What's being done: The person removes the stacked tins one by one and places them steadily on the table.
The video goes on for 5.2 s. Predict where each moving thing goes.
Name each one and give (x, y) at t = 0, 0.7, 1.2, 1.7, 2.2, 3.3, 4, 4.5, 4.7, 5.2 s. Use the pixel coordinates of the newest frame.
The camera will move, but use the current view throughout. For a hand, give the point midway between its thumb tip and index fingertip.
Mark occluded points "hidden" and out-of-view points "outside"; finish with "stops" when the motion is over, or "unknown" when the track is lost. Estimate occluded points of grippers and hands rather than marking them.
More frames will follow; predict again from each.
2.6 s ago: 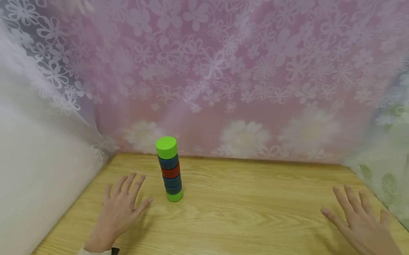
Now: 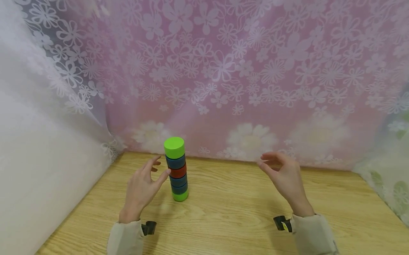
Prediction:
lime green round tin: (174, 147) (174, 147) (174, 147) (174, 147) (174, 147) (174, 147) (174, 148) (181, 145) (184, 145) (193, 146)
right hand: (263, 159) (244, 157) (229, 156) (213, 152) (200, 150) (185, 146) (180, 145) (186, 144) (189, 144) (198, 145)

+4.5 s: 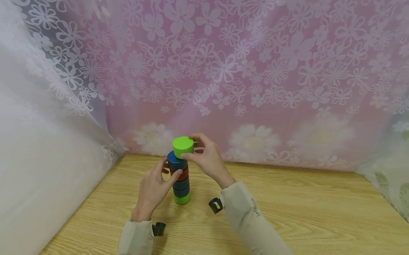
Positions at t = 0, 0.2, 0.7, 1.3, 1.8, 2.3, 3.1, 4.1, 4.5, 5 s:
lime green round tin: (183, 147) (186, 147) (195, 148) (205, 150) (214, 153) (219, 155) (229, 159) (236, 166) (237, 169) (239, 173)
right hand: (189, 146) (191, 146) (200, 147) (209, 149) (219, 152) (223, 155) (234, 159) (242, 165) (242, 167) (243, 172)

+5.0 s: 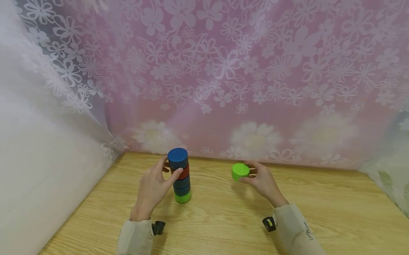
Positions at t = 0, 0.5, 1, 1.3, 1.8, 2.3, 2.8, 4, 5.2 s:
lime green round tin: (241, 172) (243, 176) (244, 179) stops
left hand: (180, 163) (181, 163) (181, 163) (181, 163) (181, 163) (181, 163) (181, 163) (183, 169) (184, 172)
right hand: (245, 171) (247, 175) (248, 179) (249, 182) (248, 182) (248, 176) (250, 164) (242, 157) (220, 154)

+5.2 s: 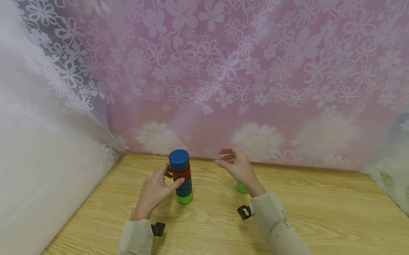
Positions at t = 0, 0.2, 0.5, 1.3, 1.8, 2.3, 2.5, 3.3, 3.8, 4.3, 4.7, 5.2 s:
blue round tin: (179, 159) (179, 159) (179, 159) (179, 159) (179, 159) (179, 159) (180, 159) (184, 158) (195, 157) (204, 158) (212, 159) (220, 160)
right hand: (221, 155) (216, 155) (210, 156) (198, 156) (192, 156) (188, 156) (187, 157) (190, 156) (200, 155) (209, 157) (217, 158) (226, 159)

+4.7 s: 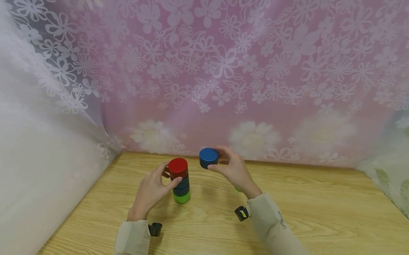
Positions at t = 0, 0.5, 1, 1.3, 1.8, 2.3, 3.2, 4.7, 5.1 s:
blue round tin: (209, 158) (218, 159) (226, 161) (230, 162) (236, 163) (244, 165) (255, 169) (260, 179) (259, 181)
right hand: (214, 157) (223, 157) (231, 160) (235, 162) (242, 162) (250, 163) (259, 167) (265, 178) (264, 181)

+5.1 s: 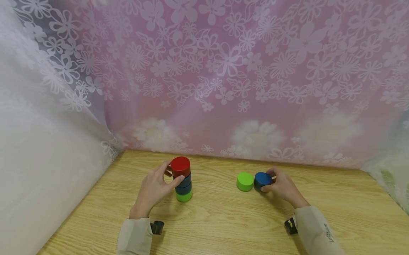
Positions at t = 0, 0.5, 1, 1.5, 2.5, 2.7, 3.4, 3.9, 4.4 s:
left hand: (184, 170) (185, 170) (185, 170) (184, 170) (186, 178) stops
right hand: (267, 181) (266, 183) (266, 175) (264, 167) (252, 162) (250, 162) (236, 160) (221, 160) (205, 165)

